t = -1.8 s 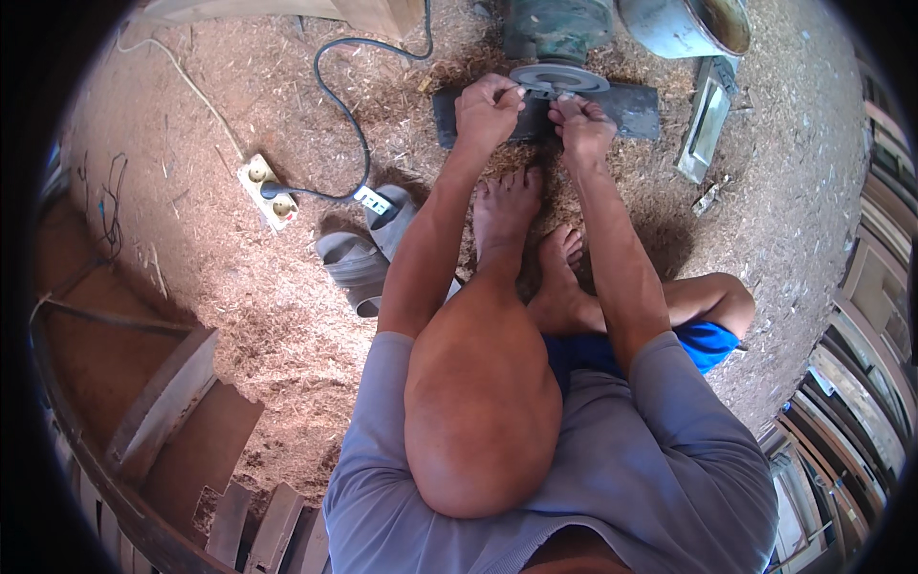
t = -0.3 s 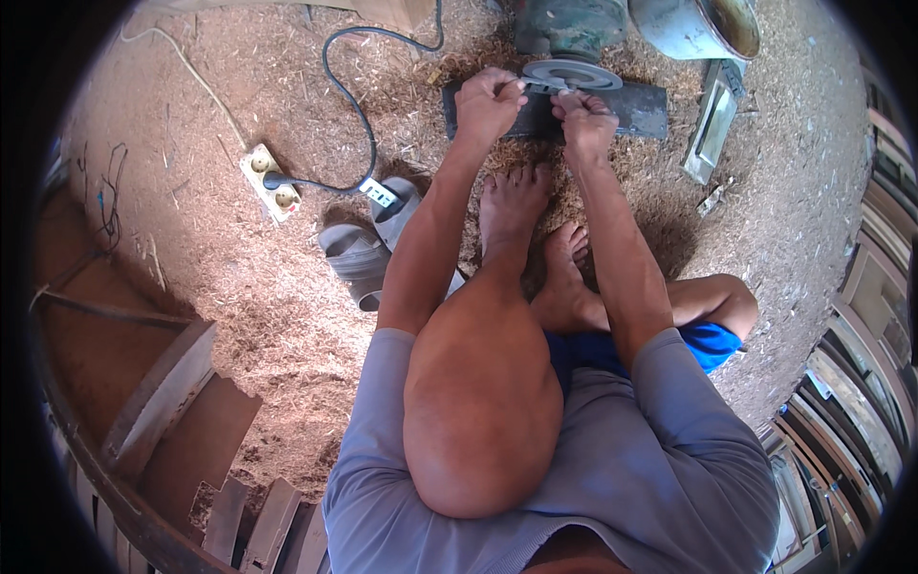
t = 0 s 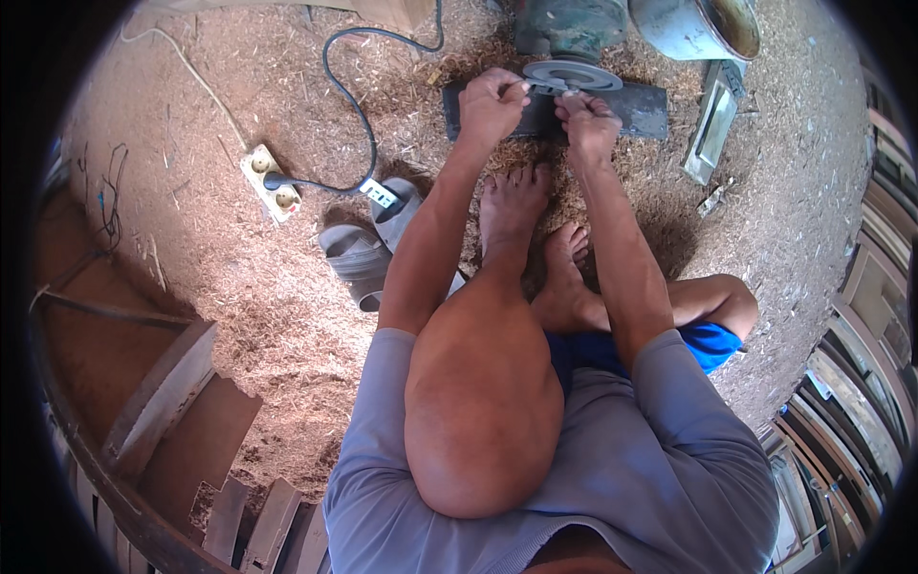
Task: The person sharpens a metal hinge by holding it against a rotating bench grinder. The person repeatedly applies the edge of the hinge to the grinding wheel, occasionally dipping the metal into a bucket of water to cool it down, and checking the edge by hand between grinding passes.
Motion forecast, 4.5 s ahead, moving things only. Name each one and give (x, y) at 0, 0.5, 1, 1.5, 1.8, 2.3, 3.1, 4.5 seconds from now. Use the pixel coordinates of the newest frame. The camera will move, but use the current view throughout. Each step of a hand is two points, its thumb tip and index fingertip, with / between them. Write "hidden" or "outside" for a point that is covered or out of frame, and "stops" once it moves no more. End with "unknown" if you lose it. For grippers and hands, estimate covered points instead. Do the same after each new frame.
small slotted metal hinge plate: (546, 89) (537, 86) (547, 88) (540, 88) (532, 86) (513, 110) (534, 189) (766, 183)
left hand: (524, 85)/(521, 87) (516, 84)/(515, 85) (522, 85)/(521, 86) (517, 85)/(515, 85) (510, 82)/(511, 84) (483, 103)/(480, 100) (508, 140)/(514, 128) (744, 137)/(751, 134)
right hand: (567, 92)/(567, 95) (557, 92)/(558, 94) (567, 91)/(568, 94) (559, 92)/(559, 93) (554, 92)/(552, 92) (546, 130)/(541, 130) (575, 274)/(570, 242) (785, 255)/(790, 232)

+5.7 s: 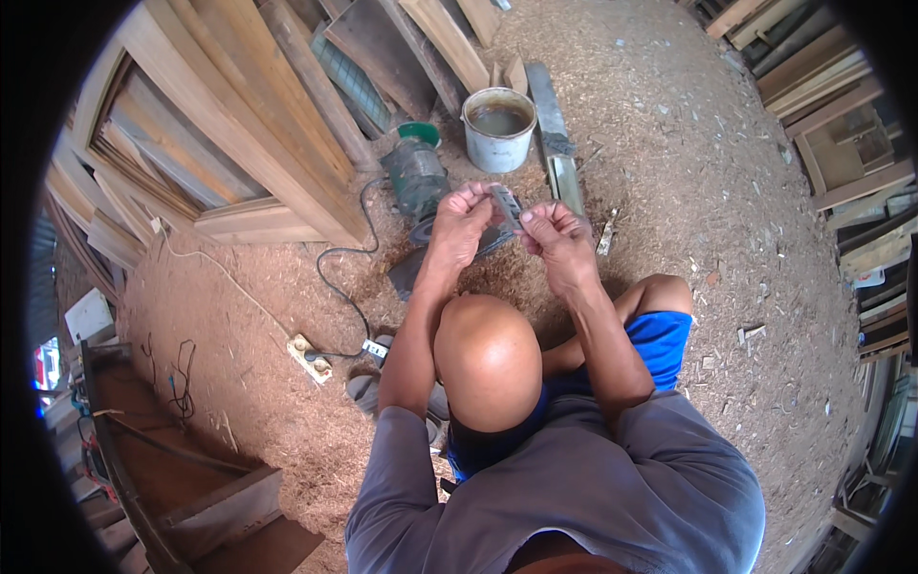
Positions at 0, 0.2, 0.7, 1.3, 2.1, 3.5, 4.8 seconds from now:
small slotted metal hinge plate: (508, 207) (499, 217) (470, 228) (472, 230) (470, 244) (480, 231) (481, 221)
left hand: (495, 200)/(497, 191) (473, 208)/(491, 187) (462, 241)/(498, 225) (456, 234)/(494, 225) (440, 231)/(471, 223) (455, 219)/(460, 201) (458, 222)/(464, 223)
right hand: (525, 216)/(524, 212) (516, 229)/(511, 227) (492, 239)/(485, 237) (492, 241)/(486, 239) (492, 254)/(488, 251) (503, 243)/(499, 232) (500, 225)/(495, 220)

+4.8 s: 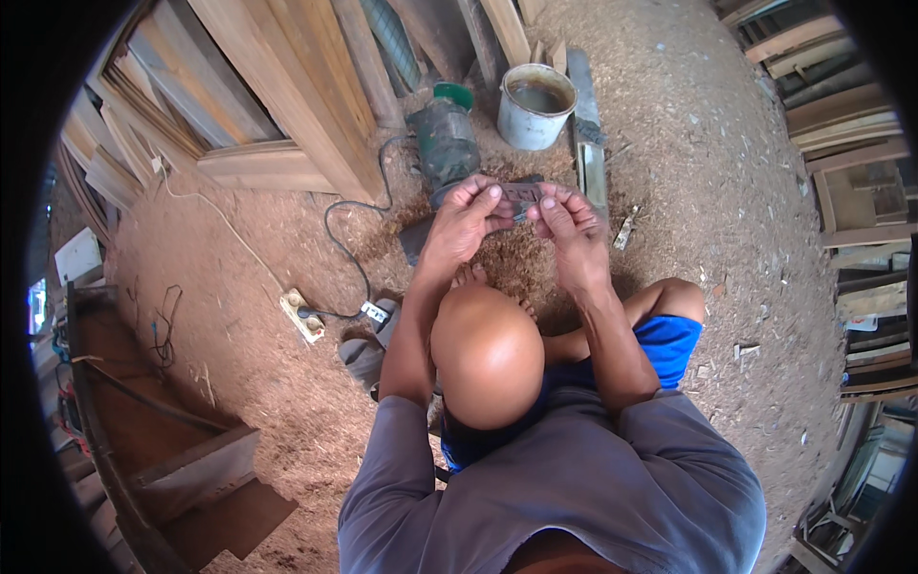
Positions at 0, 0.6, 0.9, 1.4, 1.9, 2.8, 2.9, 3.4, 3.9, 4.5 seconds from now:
small slotted metal hinge plate: (519, 194) (473, 241) (470, 227) (461, 219) stops
left hand: (492, 190)/(498, 193) (457, 249)/(455, 251) (453, 236)/(447, 238) (446, 227)/(443, 228) stops
right hand: (542, 201)/(536, 195) (491, 237)/(491, 238) (484, 227)/(485, 228) (475, 217)/(476, 219) stops

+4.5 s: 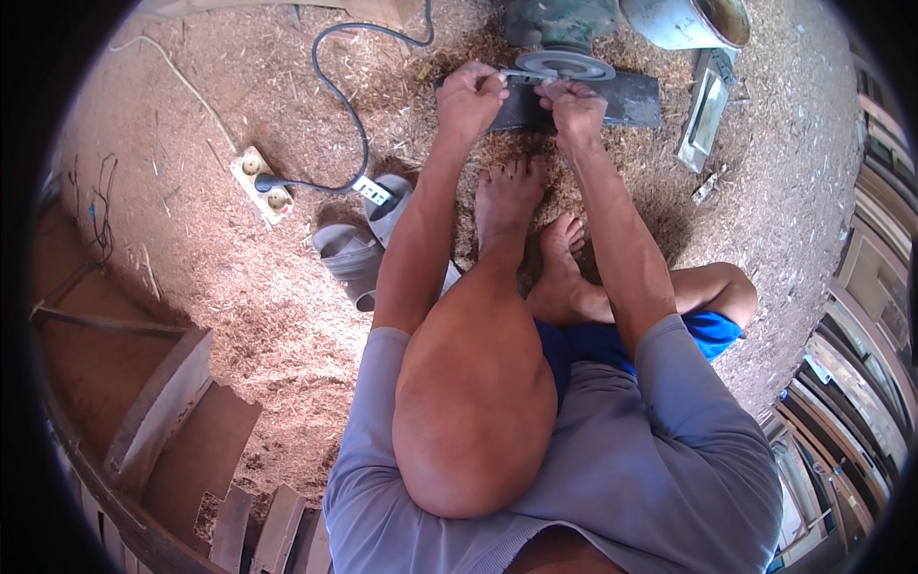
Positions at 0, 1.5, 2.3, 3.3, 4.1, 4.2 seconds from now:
small slotted metal hinge plate: (524, 76) (536, 80) (527, 78) (536, 81) (570, 153) (564, 155)
left hand: (500, 78)/(498, 80) (513, 79)/(507, 78) (503, 77)/(503, 80) (512, 78)/(506, 77) (544, 125)/(556, 107) (549, 129)/(557, 107)
right hand: (547, 81)/(545, 84) (559, 83)/(557, 86) (550, 80)/(547, 84) (557, 83)/(555, 85) (590, 154)/(574, 150) (589, 156)/(573, 153)

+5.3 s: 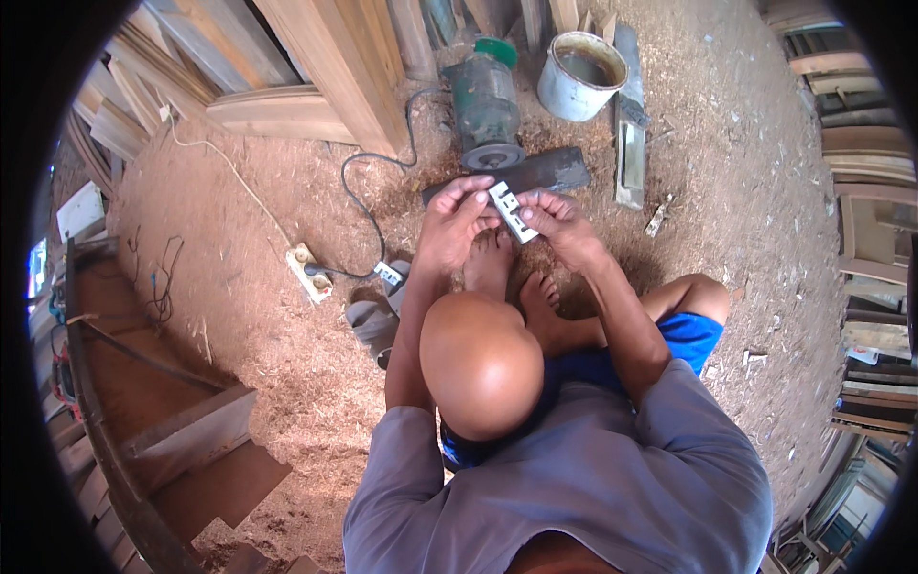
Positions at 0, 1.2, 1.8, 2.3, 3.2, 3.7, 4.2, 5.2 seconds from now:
small slotted metal hinge plate: (512, 212) hidden (576, 61) (486, 154) (445, 213) (442, 218) (441, 224) (443, 230)
left hand: (481, 195)/(487, 181) (396, 244)/(404, 235) (418, 240)/(421, 229) (466, 191)/(462, 177) (424, 213)/(454, 200) (429, 218)/(450, 211) (420, 216)/(445, 211) (415, 218)/(441, 216)
right hand: (528, 204)/(520, 196) (578, 82)/(580, 85) (571, 55)/(572, 57) (490, 152)/(490, 150) (458, 215)/(450, 221) (454, 220)/(451, 228) (454, 227)/(452, 233) (457, 231)/(455, 239)

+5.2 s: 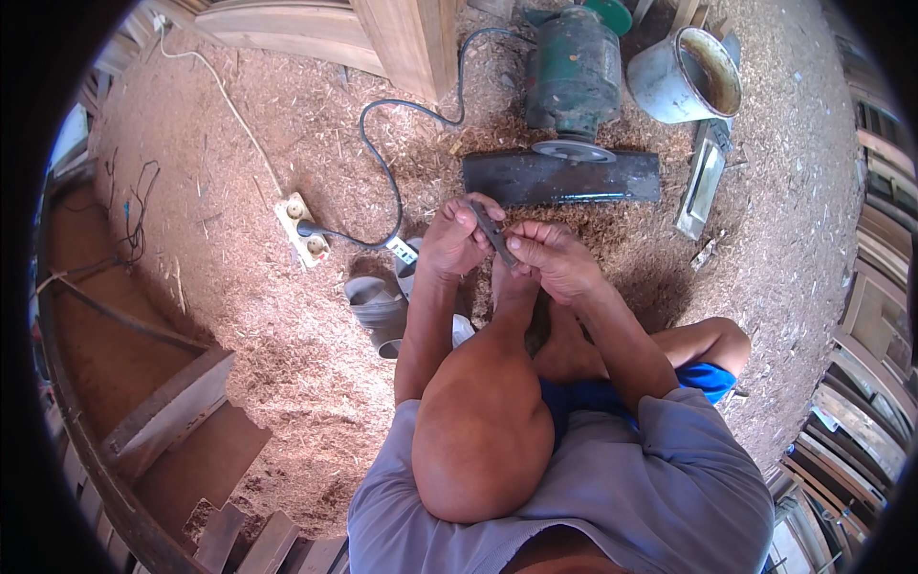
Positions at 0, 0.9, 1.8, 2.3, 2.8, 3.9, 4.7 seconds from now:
small slotted metal hinge plate: (492, 232) (493, 216) (491, 225) (528, 253) (569, 251) (606, 247) (603, 247)
left hand: (461, 215)/(491, 212) (489, 233)/(514, 206) (478, 226)/(505, 209) (501, 216)/(512, 203) (547, 224)/(554, 208) (594, 229)/(596, 226) (592, 228)/(596, 226)
right hand: (509, 238)/(503, 244) (506, 226)/(499, 229) (507, 234)/(501, 238) (546, 267)/(545, 272) (595, 277)/(592, 265) (621, 279)/(621, 268) (619, 279)/(620, 269)

